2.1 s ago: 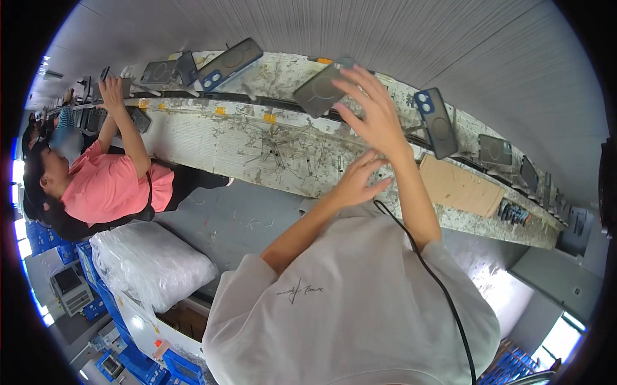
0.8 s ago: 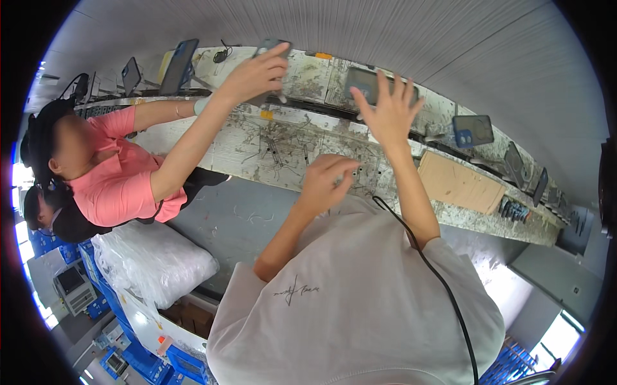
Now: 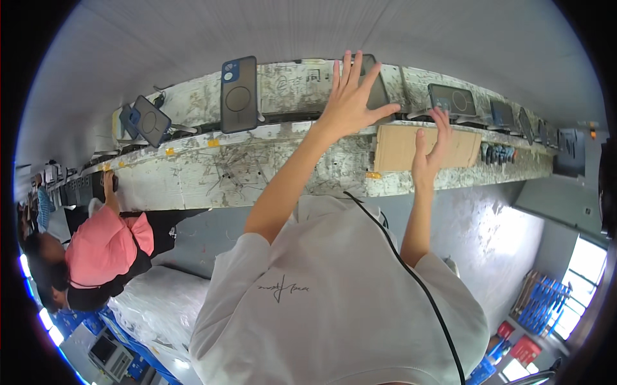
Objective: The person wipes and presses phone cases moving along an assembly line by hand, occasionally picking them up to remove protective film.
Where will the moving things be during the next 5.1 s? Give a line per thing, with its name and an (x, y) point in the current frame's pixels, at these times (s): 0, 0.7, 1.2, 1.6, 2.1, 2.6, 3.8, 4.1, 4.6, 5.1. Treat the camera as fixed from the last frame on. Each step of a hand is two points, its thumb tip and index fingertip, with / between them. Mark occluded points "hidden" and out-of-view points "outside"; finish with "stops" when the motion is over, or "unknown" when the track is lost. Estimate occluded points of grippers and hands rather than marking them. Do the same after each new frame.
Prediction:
left hand: (397, 111)/(379, 64) (402, 140)/(415, 118) (276, 119)/(286, 108) (293, 91)/(287, 65) (382, 88)/(365, 58) (307, 149)/(311, 141) (293, 96)/(287, 79) (366, 89)/(364, 68) (354, 166)/(358, 155) (370, 116)/(330, 59)
right hand: (414, 127)/(428, 110) (309, 140)/(312, 126) (385, 98)/(394, 73) (457, 105)/(470, 87) (427, 148)/(432, 124) (345, 99)/(340, 76) (379, 102)/(391, 69) (427, 106)/(446, 77) (315, 102)/(309, 70) (424, 100)/(435, 71)

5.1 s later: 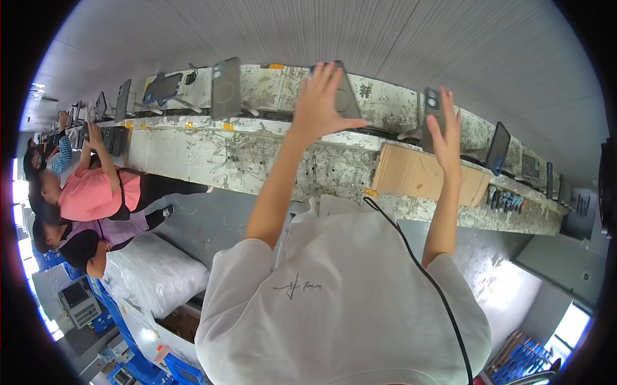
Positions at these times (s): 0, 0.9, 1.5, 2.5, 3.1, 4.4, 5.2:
left hand: (366, 125)/(337, 67) (328, 90)/(276, 67) (370, 187)/(374, 170) (373, 190)/(372, 154) (342, 108)/(342, 81) (400, 133)/(409, 108) (339, 99)/(312, 73)
right hand: (421, 117)/(437, 90) (389, 120)/(401, 89) (293, 110)/(294, 77) (298, 111)/(296, 80) (408, 110)/(420, 88) (398, 113)/(409, 87) (389, 113)/(396, 95)

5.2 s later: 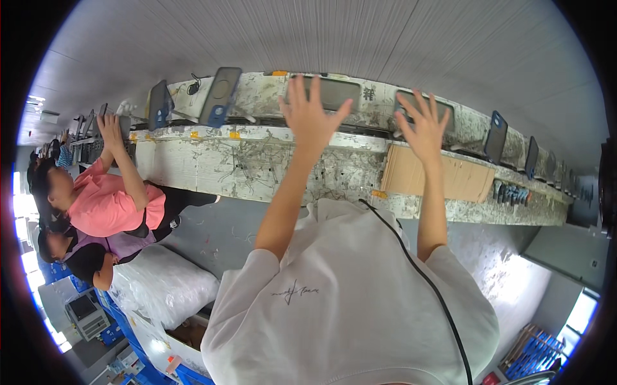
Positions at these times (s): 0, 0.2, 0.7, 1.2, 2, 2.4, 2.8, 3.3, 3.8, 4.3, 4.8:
gray-green translucent phone case with ring: hidden hidden (184, 94) (184, 94) (417, 114) (473, 132) (510, 149) (533, 169) (550, 176) (572, 186) (572, 186)
left hand: (346, 102)/(318, 78) (395, 117)/(371, 84) (323, 147)/(322, 136) (386, 120)/(354, 84) (339, 95)/(306, 74) (425, 161)/(434, 149) (488, 146)/(490, 145) (524, 168)/(523, 169) (531, 195)/(531, 187) (559, 177)/(561, 170) (520, 220)/(520, 216)
right hand: (396, 114)/(401, 96) (415, 110)/(420, 92) (347, 125)/(348, 91) (382, 125)/(386, 92) (396, 115)/(400, 93) (451, 147)/(457, 122) (494, 161)/(499, 142) (527, 173)/(530, 158) (547, 181)/(552, 167) (551, 228)/(550, 226) (550, 180)/(555, 167)

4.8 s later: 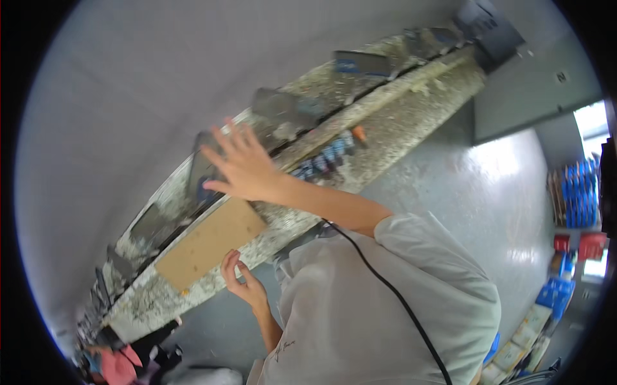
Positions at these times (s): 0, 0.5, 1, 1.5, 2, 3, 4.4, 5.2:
left hand: (240, 260)/(240, 252) (145, 232)/(126, 219) (218, 240)/(206, 221) (160, 222)/(157, 207) (169, 280)/(164, 277) (116, 267)/(107, 260) (154, 307)/(151, 302) (121, 274)/(112, 265)
right hand: (212, 182)/(211, 148) (173, 219)/(167, 209) (139, 237)/(133, 218) (163, 201)/(160, 169) (145, 237)/(136, 209) (140, 240)/(134, 219) (110, 284)/(101, 276) (108, 297)/(101, 291)

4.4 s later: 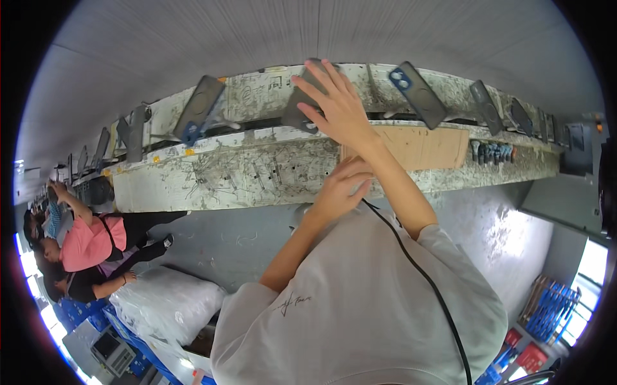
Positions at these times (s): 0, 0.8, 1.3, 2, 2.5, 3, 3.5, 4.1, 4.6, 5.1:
left hand: (365, 184)/(367, 174) (370, 108)/(380, 86) (259, 115)/(259, 95) (315, 186)/(321, 171) (310, 116)/(288, 61) (313, 184)/(316, 178) (295, 110)/(268, 74) (199, 151)/(195, 138) (282, 150)/(279, 113) (194, 122)/(183, 92)
right hand: (302, 105)/(295, 80) (286, 122)/(277, 102) (341, 104)/(343, 79) (255, 114)/(255, 84) (369, 85)/(372, 63) (253, 110)/(259, 79) (373, 81)/(390, 55) (269, 103)/(271, 76) (191, 126)/(184, 106) (262, 95)/(264, 69)

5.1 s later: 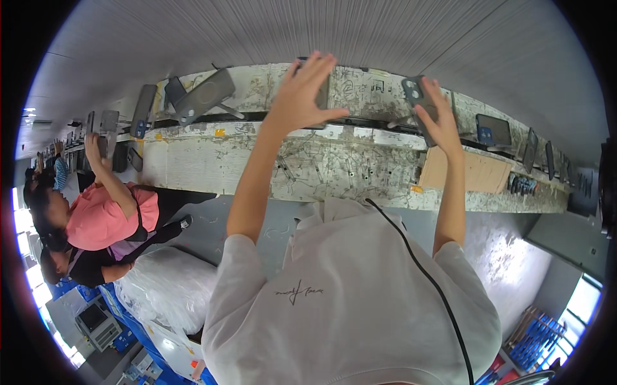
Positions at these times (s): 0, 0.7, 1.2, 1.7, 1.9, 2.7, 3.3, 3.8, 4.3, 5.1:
left hand: (344, 103)/(335, 66) (324, 162)/(325, 148) (380, 95)/(372, 73) (304, 144)/(303, 131) (293, 80)/(284, 63) (296, 146)/(291, 138) (373, 121)/(339, 79) (269, 126)/(264, 117) (373, 112)/(362, 77) (319, 93)/(312, 69)
right hand: (419, 105)/(423, 82) (325, 100)/(336, 74) (415, 110)/(427, 81) (325, 97)/(334, 71) (372, 103)/(377, 79) (306, 89)/(327, 65) (353, 97)/(360, 66) (320, 85)/(349, 67) (389, 83)/(403, 64) (374, 98)/(387, 79)

